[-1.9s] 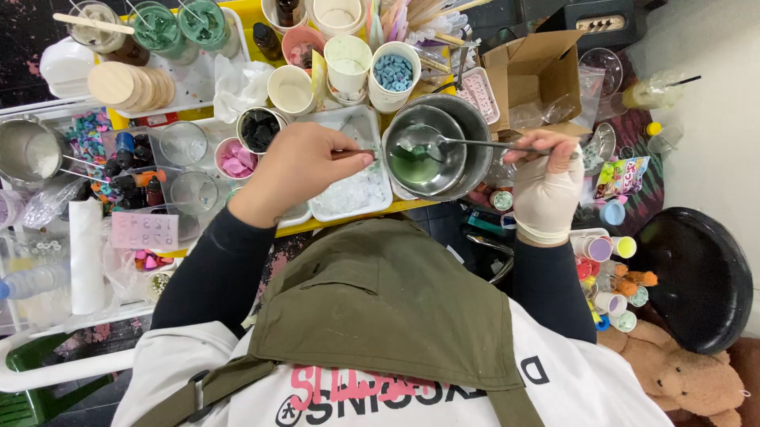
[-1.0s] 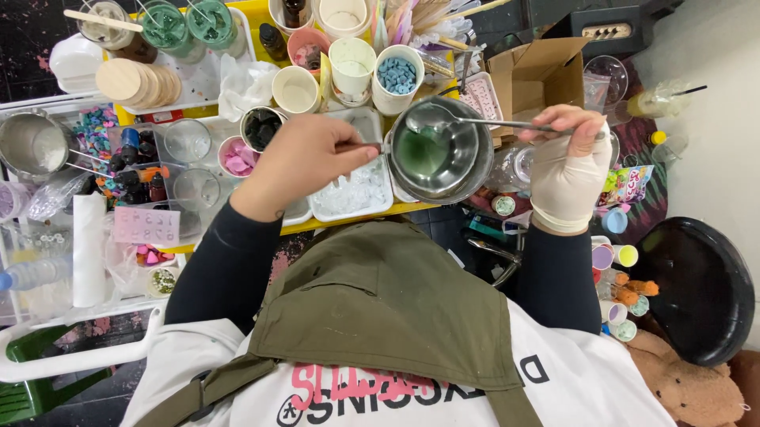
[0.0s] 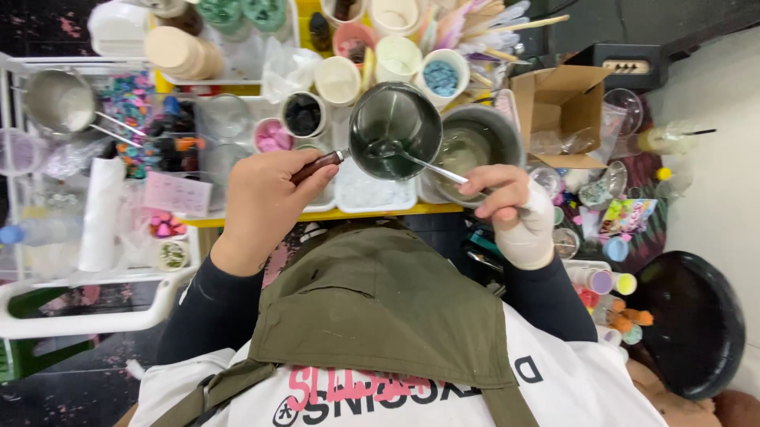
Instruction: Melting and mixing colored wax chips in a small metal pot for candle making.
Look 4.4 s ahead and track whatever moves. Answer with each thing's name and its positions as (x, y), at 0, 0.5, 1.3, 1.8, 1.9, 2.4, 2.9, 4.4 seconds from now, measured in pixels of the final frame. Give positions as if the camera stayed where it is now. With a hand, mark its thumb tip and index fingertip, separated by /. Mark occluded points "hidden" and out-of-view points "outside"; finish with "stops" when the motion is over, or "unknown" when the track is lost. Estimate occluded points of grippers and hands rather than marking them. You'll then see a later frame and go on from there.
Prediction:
small steel pot with wooden handle: (394, 132) (252, 156) (238, 167) (243, 159) (245, 160) (257, 162) (261, 162) (269, 165)
long metal spoon: (442, 172) (326, 170) (286, 200) (297, 204) (295, 203) (322, 189) (304, 198) (305, 214)
left hand: (332, 170)/(324, 162) (193, 199)/(187, 191) (195, 212)/(182, 203) (200, 209)/(188, 199) (203, 210)/(189, 199) (213, 210)/(203, 199) (218, 204)/(207, 197) (222, 203)/(214, 193)
right hand: (501, 219)/(484, 213) (387, 209)/(377, 206) (297, 261)/(313, 244) (297, 249)/(310, 244) (303, 255)/(315, 243) (351, 217)/(350, 213) (327, 250)/(335, 240) (319, 266)/(330, 254)

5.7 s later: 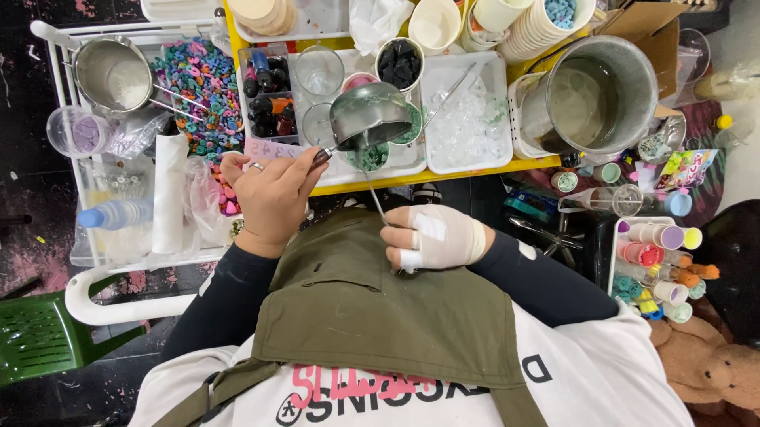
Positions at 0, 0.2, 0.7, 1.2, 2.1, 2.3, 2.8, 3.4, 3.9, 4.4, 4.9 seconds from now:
long metal spoon: (376, 202) (387, 188) (384, 187) (406, 175) (416, 163) (397, 181) (419, 160) (399, 186) (418, 180) (411, 170) (397, 182)
right hand: (404, 259)/(395, 251) (402, 251)/(407, 237) (396, 247)/(402, 236) (418, 235)/(423, 215) (419, 215)/(431, 204) (406, 236)/(419, 228) (421, 203)/(430, 199) (415, 246)/(426, 230) (426, 228)/(435, 217) (407, 231)/(424, 217) (394, 243)/(411, 234)

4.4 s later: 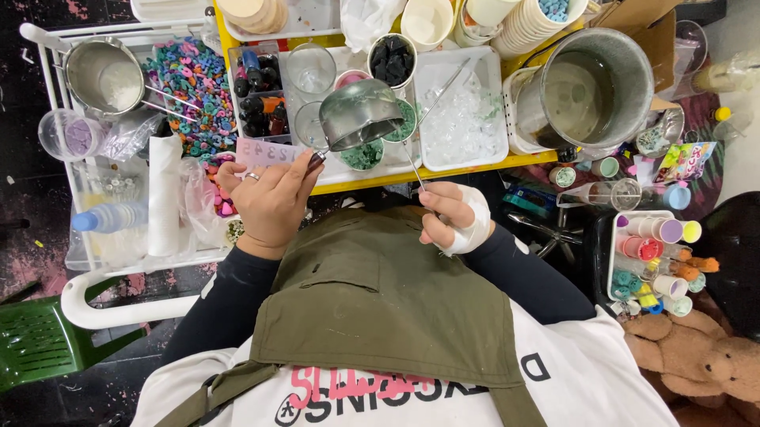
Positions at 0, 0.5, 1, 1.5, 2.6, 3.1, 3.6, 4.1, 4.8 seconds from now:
small steel pot with wooden handle: (361, 115) (361, 114) (361, 116) (370, 119) (368, 120) (362, 116) (364, 117) (367, 118) (394, 120)
long metal spoon: (414, 170) (401, 182) (400, 179) (408, 182) (394, 185) (415, 185) (405, 189) (406, 187) (425, 172)
left hand: (318, 165)/(311, 151) (320, 164)/(313, 152) (320, 167)/(312, 155) (327, 169)/(320, 157) (327, 172)/(322, 158) (325, 165)/(316, 156) (325, 168)/(316, 157) (329, 170)/(318, 159) (347, 173)/(343, 159)
right hand: (411, 231)/(427, 217) (398, 242)/(415, 233) (393, 232)/(409, 226) (399, 226)/(413, 220) (391, 233)/(406, 224) (409, 231)/(424, 223) (397, 241)/(413, 230) (404, 241)/(419, 224) (428, 223)/(440, 211)

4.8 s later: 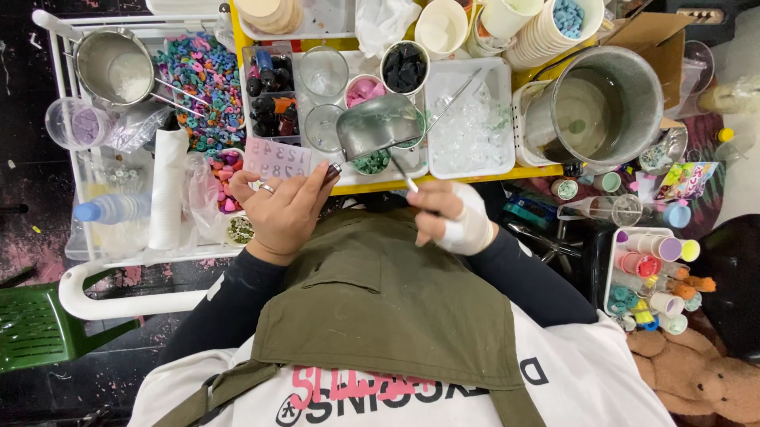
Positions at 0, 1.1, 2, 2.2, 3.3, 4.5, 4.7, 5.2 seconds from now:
small steel pot with wooden handle: (378, 127) (371, 121) (372, 125) (374, 124) (345, 111) (589, 113) (587, 121) (569, 113)
long metal spoon: (407, 179) (403, 191) (403, 197) (422, 178) (468, 173) (732, 112) (726, 113) (669, 121)
left hand: (330, 177)/(325, 164) (328, 170)/(321, 158) (328, 171)/(320, 161) (328, 171)/(321, 161) (302, 163)/(294, 154) (547, 111)/(526, 117) (540, 107)/(529, 118) (520, 88)/(517, 76)
right hand: (409, 230)/(421, 219) (414, 242)/(426, 237) (409, 261)/(422, 243) (424, 224)/(437, 217) (552, 167)/(527, 170) outside outside outside

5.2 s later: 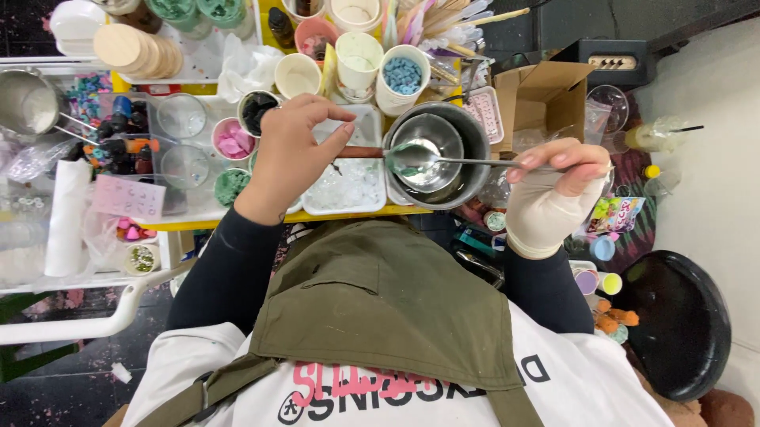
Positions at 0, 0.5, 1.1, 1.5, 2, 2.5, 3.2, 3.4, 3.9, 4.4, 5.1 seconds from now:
long metal spoon: (481, 163) (267, 196) (222, 201) (218, 197) (234, 186) (265, 176) (311, 177) (318, 178) (322, 179) (325, 179) (342, 176)
left hand: (349, 130)/(349, 118) (248, 189)/(244, 180) (215, 196)/(208, 192) (213, 191)/(206, 185) (218, 188)/(210, 189) (225, 194)/(213, 178) (282, 166)/(248, 146) (284, 168)/(243, 140) (268, 171)/(234, 127) (267, 166)/(253, 117) (269, 169)/(267, 161)
right hand: (600, 172)/(558, 165) (286, 219)/(293, 210) (235, 221)/(247, 218) (239, 217)/(253, 211) (259, 221)/(271, 209) (298, 200)/(305, 193) (363, 216)/(359, 203) (368, 215)/(363, 202) (371, 214)/(365, 203) (374, 220)/(369, 204) (393, 218)/(386, 201)

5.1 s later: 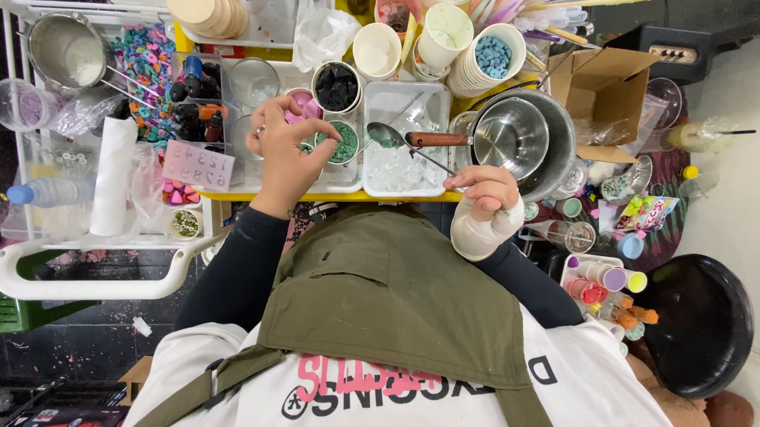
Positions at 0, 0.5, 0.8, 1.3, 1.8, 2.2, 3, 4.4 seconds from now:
long metal spoon: (431, 161) (433, 148) (394, 161) (372, 180) (381, 185) (403, 190) (417, 161) (417, 160)
left hand: (334, 148)/(334, 140) (334, 141)/(329, 129) (343, 148)/(350, 139) (337, 149)/(340, 152) (330, 144)/(319, 162) (343, 151)/(339, 163) (340, 154)/(327, 143) (351, 173)/(339, 137)
right hand: (489, 208)/(472, 190) (508, 182)/(483, 176) (425, 222)/(424, 215) (393, 244)/(397, 240) (408, 247)/(411, 240) (453, 245)/(445, 237) (479, 209)/(464, 208) (509, 175)/(482, 179)

